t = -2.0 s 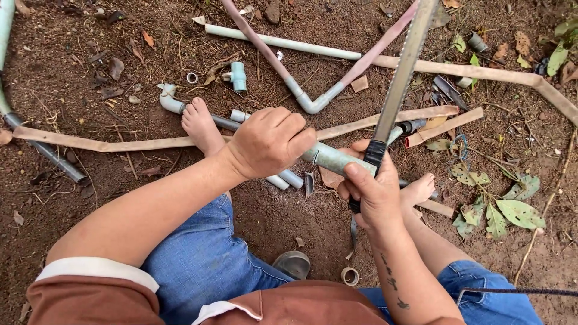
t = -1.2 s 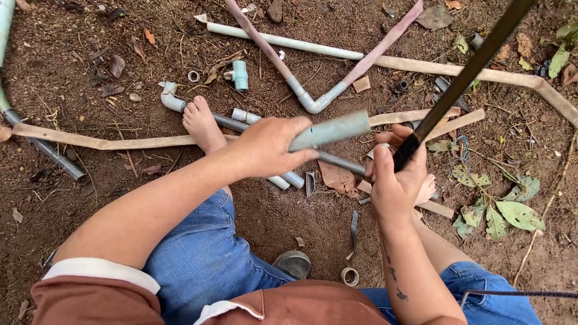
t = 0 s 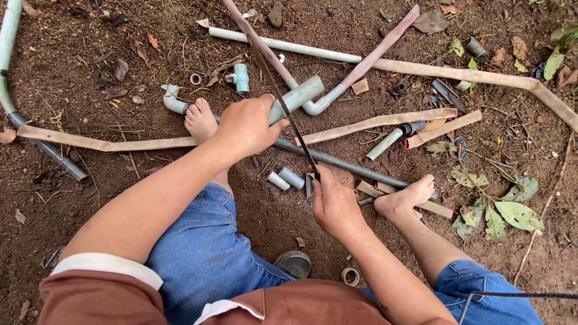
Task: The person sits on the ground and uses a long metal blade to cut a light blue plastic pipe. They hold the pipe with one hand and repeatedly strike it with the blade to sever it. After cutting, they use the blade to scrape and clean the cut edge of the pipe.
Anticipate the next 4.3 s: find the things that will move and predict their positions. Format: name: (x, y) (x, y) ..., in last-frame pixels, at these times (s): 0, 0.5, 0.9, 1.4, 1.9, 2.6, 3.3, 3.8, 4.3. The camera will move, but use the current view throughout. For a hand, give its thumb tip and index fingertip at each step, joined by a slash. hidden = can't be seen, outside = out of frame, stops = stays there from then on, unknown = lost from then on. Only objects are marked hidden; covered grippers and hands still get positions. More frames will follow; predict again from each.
long metal saw blade with black handle: (282, 101) (281, 98) (280, 98) (291, 96) (281, 96) (287, 92) (296, 87) (297, 92) (294, 85)
light blue plastic pipe: (282, 107) (282, 104) (282, 108) (296, 120) (288, 110) (293, 109) (304, 118) (307, 115) (303, 122)
left hand: (281, 122)/(268, 117) (277, 123)/(267, 115) (275, 123)/(267, 118) (286, 135)/(282, 127) (279, 130)/(273, 118) (281, 126)/(278, 121) (292, 134)/(288, 129) (297, 136)/(293, 119) (295, 139)/(289, 130)
right hand: (317, 183)/(313, 167) (318, 180)/(312, 168) (318, 182)/(311, 174) (320, 172)/(313, 166) (315, 180)/(311, 171) (315, 170)/(313, 159) (319, 165)/(317, 153) (321, 167)/(318, 157) (315, 165)/(314, 152)

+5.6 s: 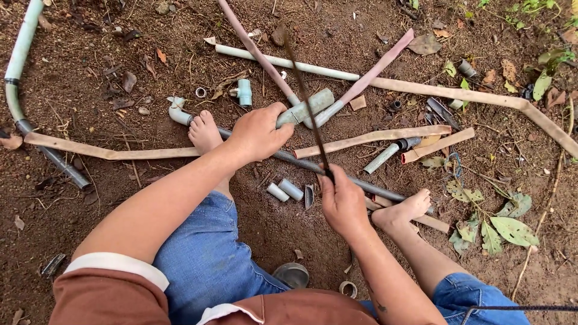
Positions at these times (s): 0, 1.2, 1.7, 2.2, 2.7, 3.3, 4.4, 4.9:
long metal saw blade with black handle: (306, 102) (390, 95) (380, 105) (390, 102) (368, 157) (333, 176) (313, 171) (302, 190)
light blue plastic pipe: (293, 116) (301, 135) (282, 129) (279, 128) (254, 129) (254, 150) (273, 159) (284, 156)
short light blue pipe piece: hidden (344, 153) (336, 175) (347, 167) stops
left hand: (288, 127)/(284, 121) (310, 145)/(312, 134) (283, 146)/(291, 139) (285, 143)/(284, 131) (261, 145)/(254, 139) (254, 170)/(267, 156) (265, 163)/(274, 151) (307, 148)/(283, 139)
right hand: (325, 177)/(320, 167) (371, 136)/(353, 135) (356, 168)/(352, 161) (372, 161)/(369, 155) (407, 190)/(402, 174) (392, 208)/(393, 191) (354, 192)/(366, 199) (329, 227)/(333, 249)

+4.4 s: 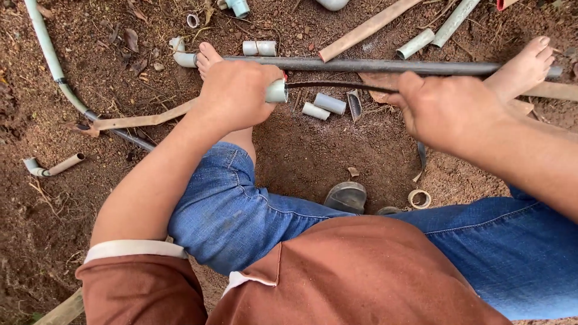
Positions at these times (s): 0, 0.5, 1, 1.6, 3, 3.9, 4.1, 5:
long metal saw blade with black handle: (330, 85) (313, 117) (318, 95) (336, 87) (316, 92) (318, 95) (327, 90) (315, 85)
light blue plastic pipe: (274, 91) (267, 87) (265, 85) (284, 123) (269, 94) (276, 93) (287, 113) (275, 95)
left hand: (265, 100)/(272, 80) (291, 64)/(260, 66) (254, 81)/(258, 78) (293, 149)/(282, 144) (257, 93)/(262, 79) (265, 90)/(263, 86) (288, 131)/(278, 129) (265, 103)/(268, 100)
right hand: (397, 91)/(421, 95) (362, 151)/(371, 177) (382, 103)/(380, 88) (404, 49)/(422, 54) (383, 104)/(387, 98) (376, 96)/(387, 104) (382, 69)/(401, 67) (378, 79)/(389, 81)

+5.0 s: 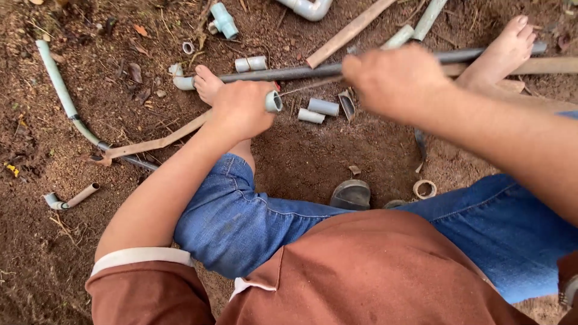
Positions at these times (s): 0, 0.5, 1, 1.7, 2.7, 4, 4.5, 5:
long metal saw blade with black handle: (307, 88) (299, 107) (301, 102) (311, 107) (293, 121) outside hidden hidden
light blue plastic pipe: (272, 102) (269, 96) (275, 98) (287, 130) (275, 108) (280, 44) (292, 53) (271, 31)
left hand: (263, 110)/(266, 107) (258, 88)/(259, 83) (258, 81)/(260, 89) (300, 157)/(285, 154) (283, 77)/(271, 87) (286, 63)/(278, 25) (298, 69)/(298, 37) (282, 51)/(278, 25)
right hand: (367, 75)/(379, 75) (337, 126)/(348, 138) (341, 115)/(347, 123) (353, 60)/(370, 59) (326, 144)/(338, 170) (332, 23)/(327, 21) unknown

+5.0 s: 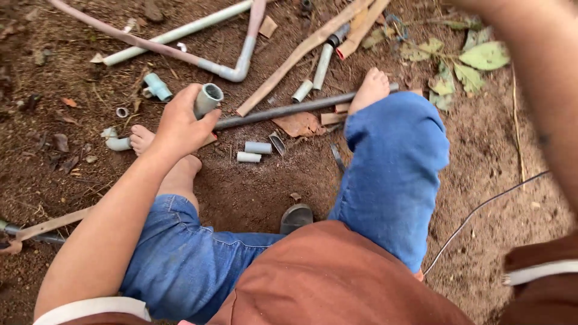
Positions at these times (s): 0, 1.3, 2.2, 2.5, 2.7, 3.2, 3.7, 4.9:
long metal saw blade with black handle: hidden (152, 56) (152, 82) (148, 88) (149, 89) (160, 104) (141, 104) (141, 121)
light blue plastic pipe: (207, 100) (220, 108) (229, 111) (227, 113) (227, 115) (227, 120) (229, 124) (224, 131)
left hand: (217, 115)/(213, 96) (222, 94)/(200, 108) (215, 117)/(210, 112) (224, 121)/(214, 122) (231, 127)/(219, 114) (233, 136)/(225, 134) (231, 143)/(226, 142) (245, 153)/(231, 150)
right hand: (401, 4)/outside (226, 122)/(243, 110) (232, 118)/(251, 109) (230, 124)/(248, 113) (236, 126)/(248, 108) (235, 128)/(251, 116) (233, 132)/(247, 116) (225, 135)/(243, 123)

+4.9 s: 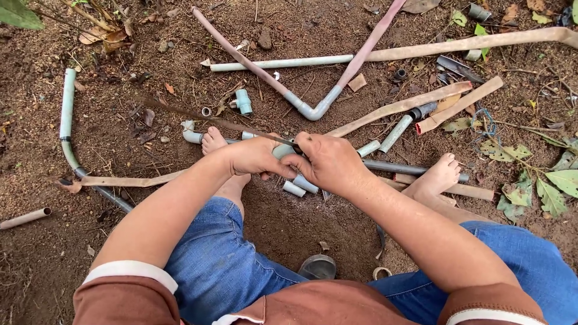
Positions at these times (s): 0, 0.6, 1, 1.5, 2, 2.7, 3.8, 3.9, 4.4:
long metal saw blade with black handle: (221, 122) (293, 53) (259, 68) (243, 77) (244, 71) (220, 110) (282, 67) (281, 65) (269, 59)
light blue plastic pipe: (283, 152) (275, 130) (280, 129) (288, 139) (290, 137) (287, 150) (293, 138) stops
left hand: (294, 178)/(283, 171) (286, 140)/(289, 124) (288, 143)/(286, 130) (287, 143)/(277, 133) (291, 146)/(281, 139) (284, 166)/(285, 160) (298, 140)/(283, 136) stops
right hand: (286, 157)/(305, 152) (306, 131)/(323, 115) (292, 149)/(305, 129) (290, 151)/(305, 142) (289, 146)/(307, 136) (289, 159)/(303, 155) (289, 144)/(308, 140) stops

